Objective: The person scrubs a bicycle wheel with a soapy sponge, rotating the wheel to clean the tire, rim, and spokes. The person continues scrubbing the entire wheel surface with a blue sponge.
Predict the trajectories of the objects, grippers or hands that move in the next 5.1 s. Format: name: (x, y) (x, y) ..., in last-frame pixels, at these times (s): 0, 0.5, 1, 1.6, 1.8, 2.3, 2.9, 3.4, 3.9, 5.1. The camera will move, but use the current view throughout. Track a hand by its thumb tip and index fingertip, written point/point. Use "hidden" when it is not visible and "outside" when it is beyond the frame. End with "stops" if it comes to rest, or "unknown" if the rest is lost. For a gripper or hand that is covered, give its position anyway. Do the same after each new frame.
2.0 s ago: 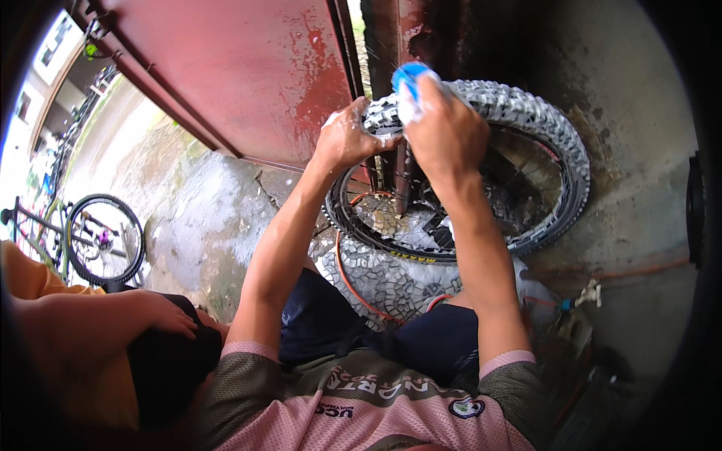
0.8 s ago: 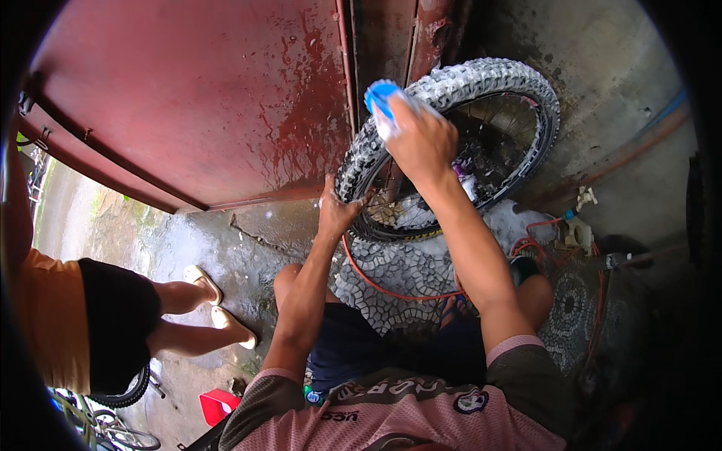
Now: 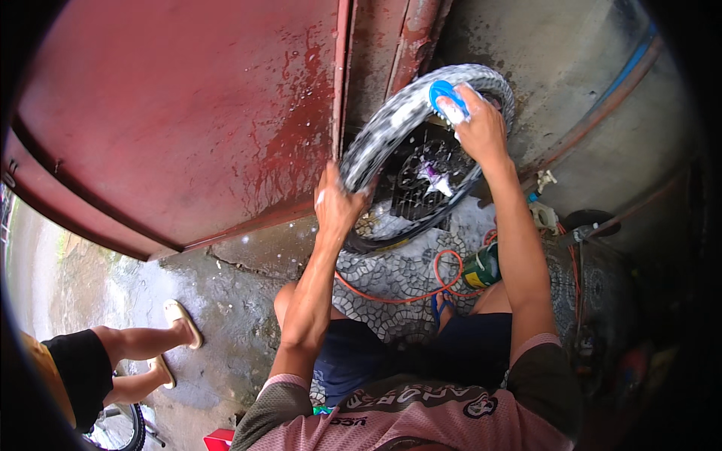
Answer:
blue scrub brush: (448, 104) (443, 72) (399, 83) (467, 63) (441, 64) (472, 77) (441, 63) (421, 114) (370, 90) (509, 132)
left hand: (366, 185)/(338, 167) (389, 146)/(355, 112) (384, 145)/(343, 119) (383, 143)/(342, 129) (379, 144)/(339, 133) (386, 142)/(344, 130) (389, 140)/(346, 129) (388, 143)/(345, 129) (379, 138)/(350, 123) (352, 207)/(318, 189)
right hand: (434, 101)/(444, 93) (445, 80)/(445, 69) (419, 83)/(417, 69) (472, 67)/(466, 59) (447, 76)/(447, 64) (472, 65)/(475, 67) (443, 58)/(436, 57) (418, 99)/(412, 96) (372, 91)/(371, 93) (503, 122)/(502, 130)

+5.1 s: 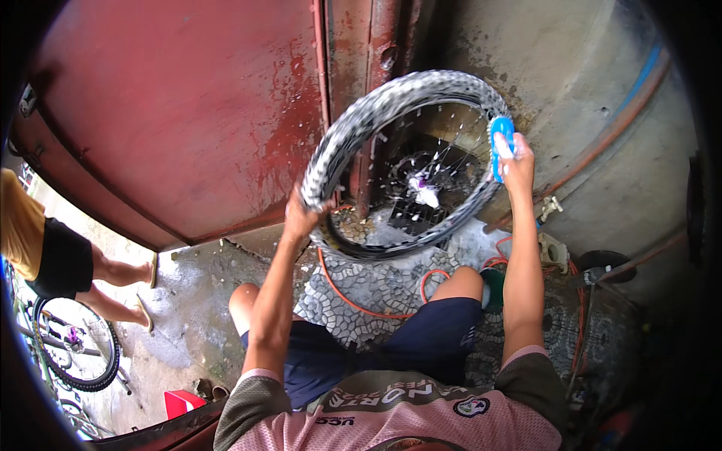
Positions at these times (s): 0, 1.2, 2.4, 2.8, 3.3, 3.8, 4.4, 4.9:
soapy knobby bicycle wheel: (406, 167) (423, 160) (427, 161) (425, 161) (421, 163) stops
blue scrub brush: (502, 147) (474, 82) (497, 104) (487, 92) (452, 66) (444, 84) (421, 88) (378, 90)
left hand: (336, 202)/(312, 182) (382, 133)/(340, 113) (381, 135)/(338, 116) (378, 134)/(338, 117) (385, 134)/(342, 114) stops
right hand: (495, 135)/(496, 144) (467, 75)/(474, 78) (494, 83)/(500, 86) (483, 83)/(486, 81) (457, 67)/(460, 61) (437, 74)/(446, 73) (429, 89)/(425, 82) (389, 94)/(390, 88)

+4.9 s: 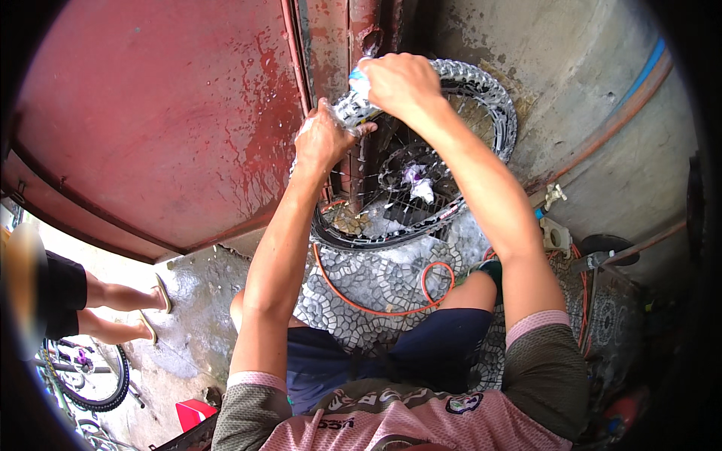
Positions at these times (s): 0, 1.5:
left hand: (374, 132)/(320, 106) (352, 133)/(313, 105)
right hand: (373, 86)/(375, 79) (385, 75)/(385, 67)

